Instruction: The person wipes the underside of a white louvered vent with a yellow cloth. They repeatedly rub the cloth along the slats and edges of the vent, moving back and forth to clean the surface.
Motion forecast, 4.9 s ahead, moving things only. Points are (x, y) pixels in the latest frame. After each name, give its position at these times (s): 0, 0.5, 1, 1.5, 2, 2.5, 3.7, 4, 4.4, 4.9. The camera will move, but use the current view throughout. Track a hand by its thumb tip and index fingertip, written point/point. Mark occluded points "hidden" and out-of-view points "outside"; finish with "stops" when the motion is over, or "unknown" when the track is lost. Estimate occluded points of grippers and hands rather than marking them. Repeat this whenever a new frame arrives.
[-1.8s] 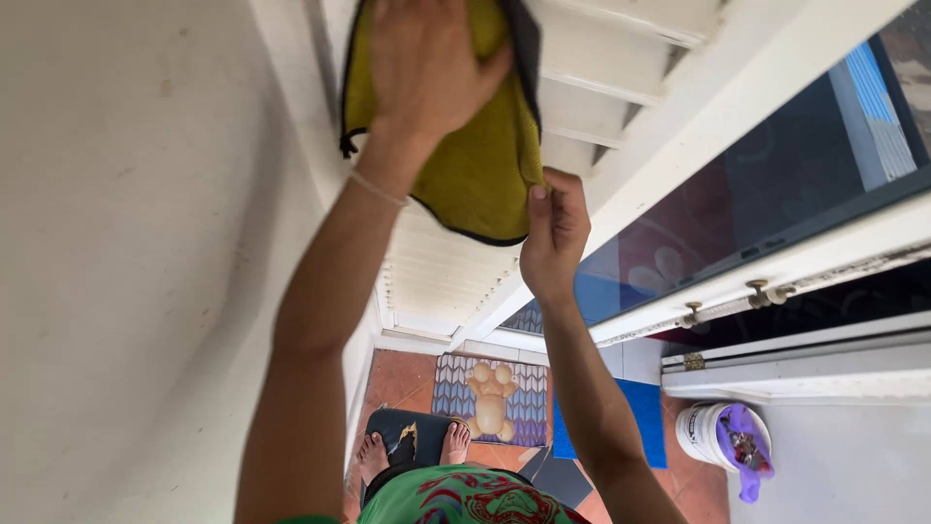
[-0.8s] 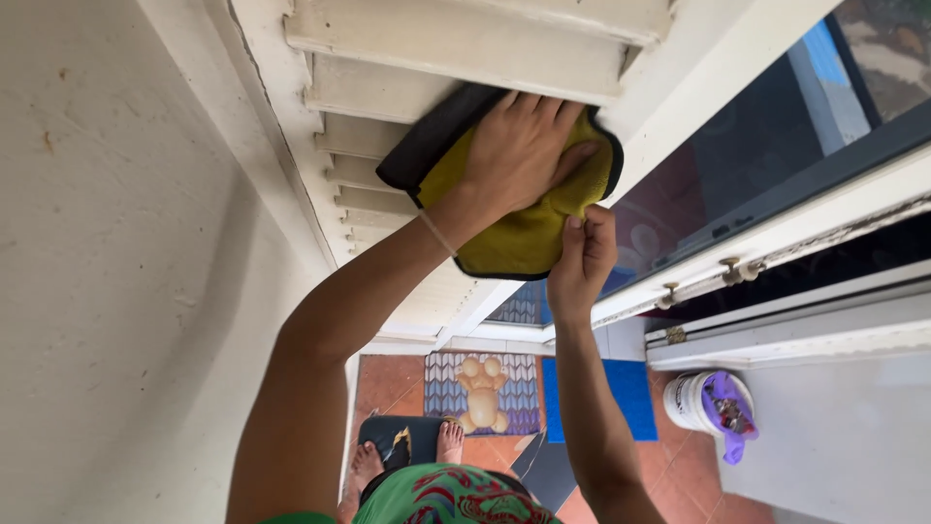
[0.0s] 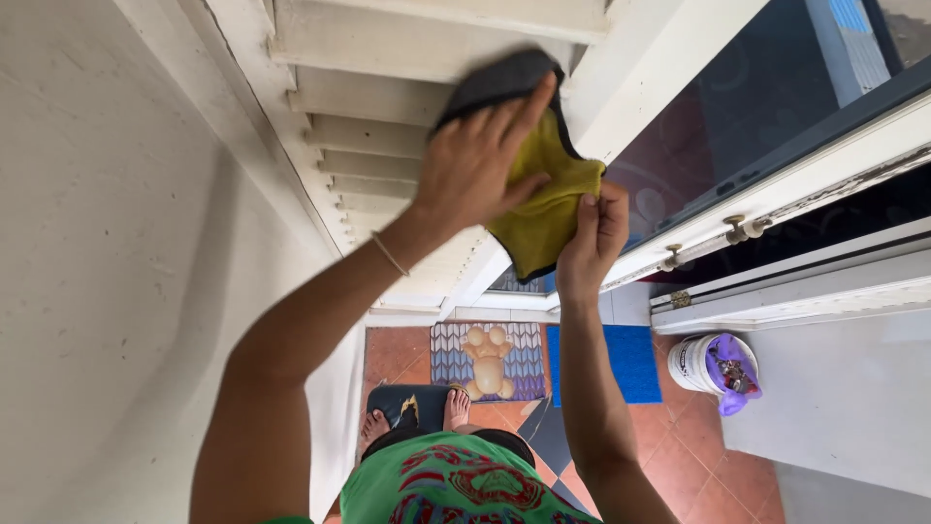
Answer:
yellow and gray cleaning cloth: (531, 163) (545, 159) (549, 158) (545, 160) (538, 162) (536, 162) (531, 160) (526, 142) (393, 122) (370, 136)
left hand: (562, 176)/(544, 81) (582, 175)/(562, 76) (601, 161)/(566, 59) (605, 154)/(564, 56) (604, 161)/(560, 71) (600, 158)/(560, 72) (560, 127)/(557, 59) (588, 99)/(571, 39) (434, 34)/(355, 57) (413, 33)/(348, 45)
right hand: (593, 198)/(582, 191) (608, 201)/(597, 196) (609, 199)/(598, 195) (598, 197)/(589, 193) (596, 192)/(587, 188) (586, 194)/(578, 190) (586, 185)/(577, 178) (582, 176)/(570, 173) (473, 172)/(465, 168) (444, 178)/(436, 178)

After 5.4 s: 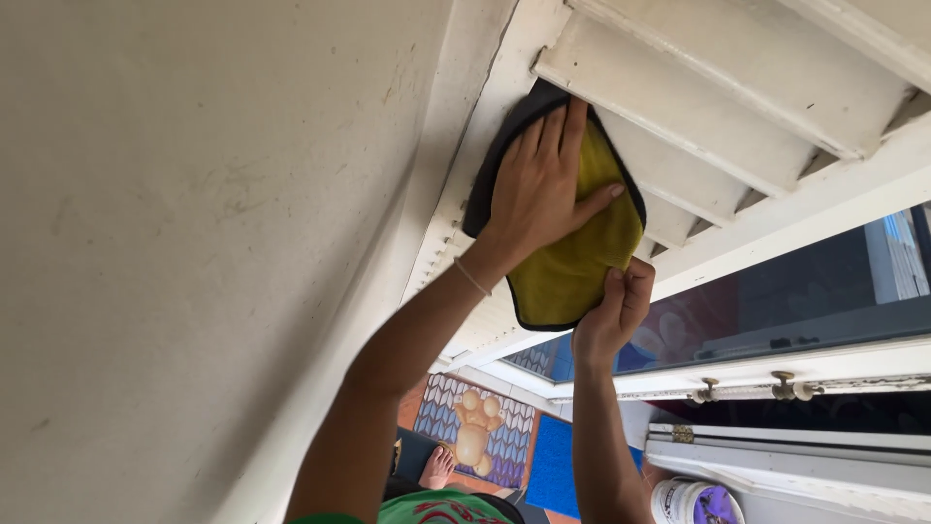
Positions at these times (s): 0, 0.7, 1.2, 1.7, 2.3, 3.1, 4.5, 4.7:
yellow and gray cleaning cloth: (570, 218) (581, 194) (576, 208) (583, 213) (590, 204) (594, 219) (627, 297) (646, 298)
left hand: (628, 184)/(580, 98) (675, 141)/(607, 134) (643, 169)/(611, 91) (645, 182)/(614, 102) (688, 141)/(613, 139) (679, 180)/(621, 125) (654, 284)/(676, 242) (683, 275)/(693, 227)
right hand: (620, 272)/(610, 266) (640, 253)/(635, 240) (636, 265)/(626, 255) (649, 270)/(636, 260) (644, 254)/(638, 246) (656, 272)/(648, 266) (671, 343)/(663, 332) (692, 348)/(684, 341)

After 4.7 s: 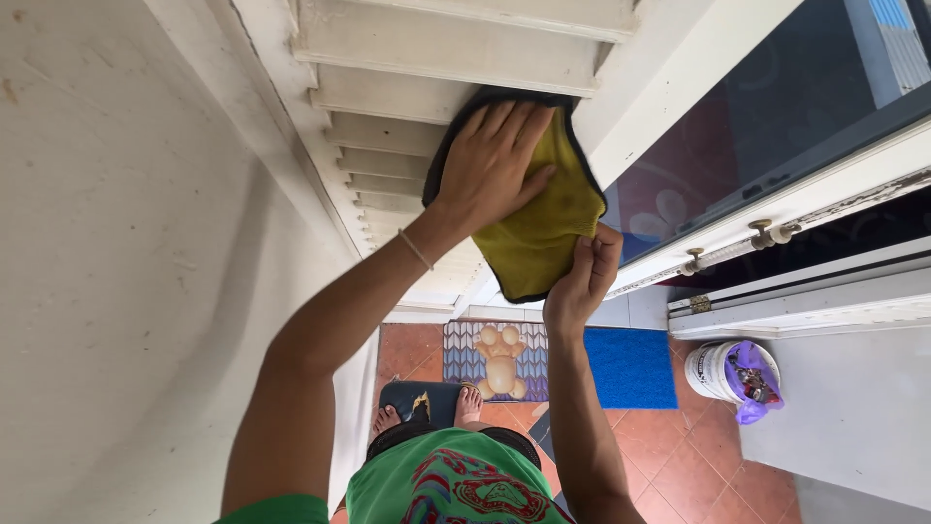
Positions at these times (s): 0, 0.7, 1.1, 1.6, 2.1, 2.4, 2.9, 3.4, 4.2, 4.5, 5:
yellow and gray cleaning cloth: (529, 201) (556, 190) (553, 192) (542, 185) (538, 192) (547, 182) (538, 186) (516, 181) (393, 162) (399, 163) (414, 164)
left hand: (560, 163)/(551, 105) (608, 129)/(561, 98) (583, 147)/(574, 78) (580, 157)/(566, 104) (585, 176)/(560, 115) (611, 118)/(547, 124) (605, 127)/(544, 129) (593, 153)/(562, 79) (429, 80)/(376, 82) (427, 122)/(359, 68) (453, 93)/(395, 57)
right hand: (592, 239)/(582, 234) (609, 230)/(601, 223) (602, 229)/(590, 221) (596, 217)/(586, 208) (588, 221)/(579, 218) (594, 217)/(589, 212) (588, 213)/(583, 207) (556, 211)/(551, 206) (462, 192)/(455, 192) (466, 196)/(458, 192) (499, 195)/(489, 185)

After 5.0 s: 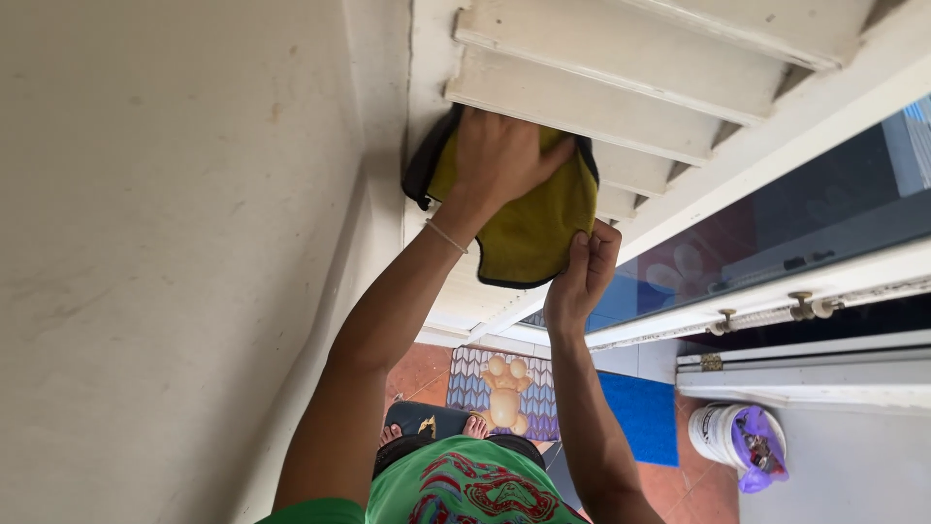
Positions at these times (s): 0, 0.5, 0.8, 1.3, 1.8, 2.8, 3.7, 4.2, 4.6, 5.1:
yellow and gray cleaning cloth: (521, 201) (524, 245) (565, 246) (578, 263) (618, 261) (519, 251) (588, 266) (597, 275) stops
left hand: (577, 144)/(530, 105) (550, 225)/(511, 168) (614, 221)/(588, 170) (620, 250)/(634, 206) (663, 224)/(640, 181) (539, 228)/(496, 178) (625, 237)/(617, 210) (632, 238)/(607, 224) (636, 234)/(616, 216) (625, 232)/(608, 219)
right hand: (593, 239)/(586, 229) (573, 288)/(562, 278) (621, 290)/(614, 279) (632, 286)/(625, 278) (668, 301)/(660, 300) (579, 294)/(565, 289) (626, 303)/(618, 299) (643, 319)/(635, 315) (641, 320)/(634, 324) (637, 313)/(628, 310)

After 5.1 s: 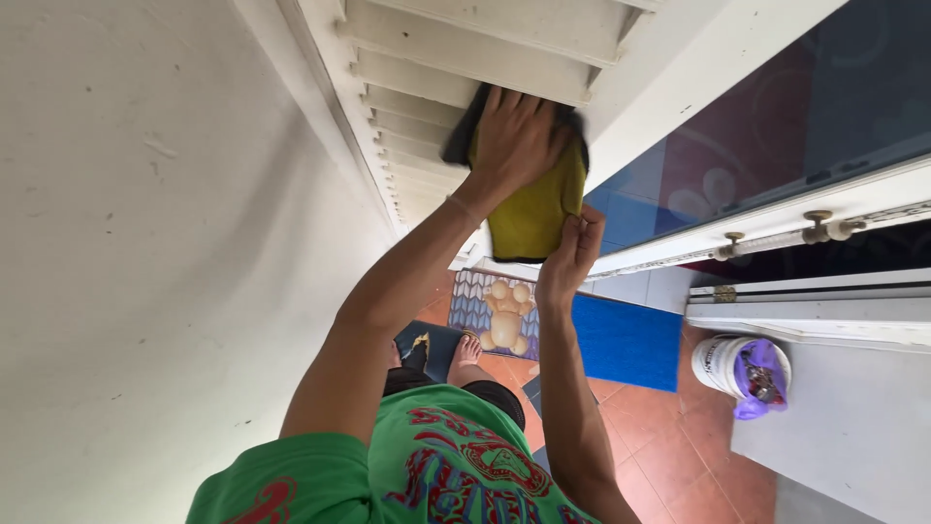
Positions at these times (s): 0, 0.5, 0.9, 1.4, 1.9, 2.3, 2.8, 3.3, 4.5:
yellow and gray cleaning cloth: (529, 178) (476, 153) (437, 134) (417, 136) (485, 156) (507, 169) (488, 178) (495, 192) (491, 236)
left hand: (571, 123)/(553, 106) (509, 104)/(477, 45) (469, 65)/(415, 19) (456, 60)/(415, 25) (545, 104)/(500, 53) (526, 139)/(557, 107) (549, 140)/(520, 113) (506, 168)/(517, 122) (470, 186)/(474, 163)
right hand: (577, 221)/(568, 217) (534, 201)/(526, 196) (494, 180)/(485, 174) (479, 182)/(468, 175) (528, 209)/(519, 205) (542, 212)/(533, 207) (528, 222)/(522, 220) (520, 242)/(512, 238) (526, 248)/(528, 242)

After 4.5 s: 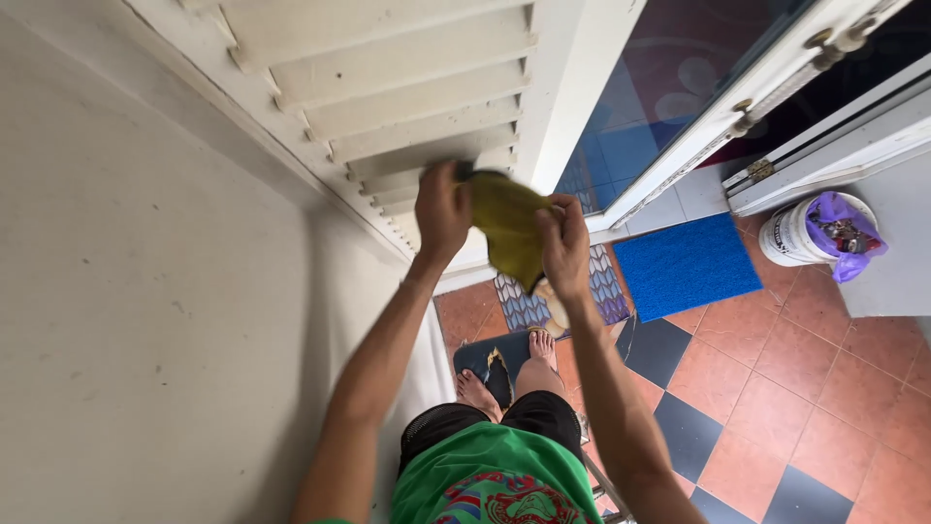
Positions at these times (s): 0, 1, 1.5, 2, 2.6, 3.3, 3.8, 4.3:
yellow and gray cleaning cloth: (506, 218) (387, 179) (361, 191) (348, 179) outside (162, 59) outside hidden
left hand: (463, 184)/(457, 160) (370, 241)/(377, 247) (346, 231)/(356, 237) (340, 222)/(342, 228) (128, 90)/(134, 68) (205, 156)/(217, 168) outside unknown
right hand: (545, 211)/(544, 205) (388, 189)/(364, 129) (348, 173)/(323, 153) (334, 163)/(323, 161) outside (41, 6)/outside unknown

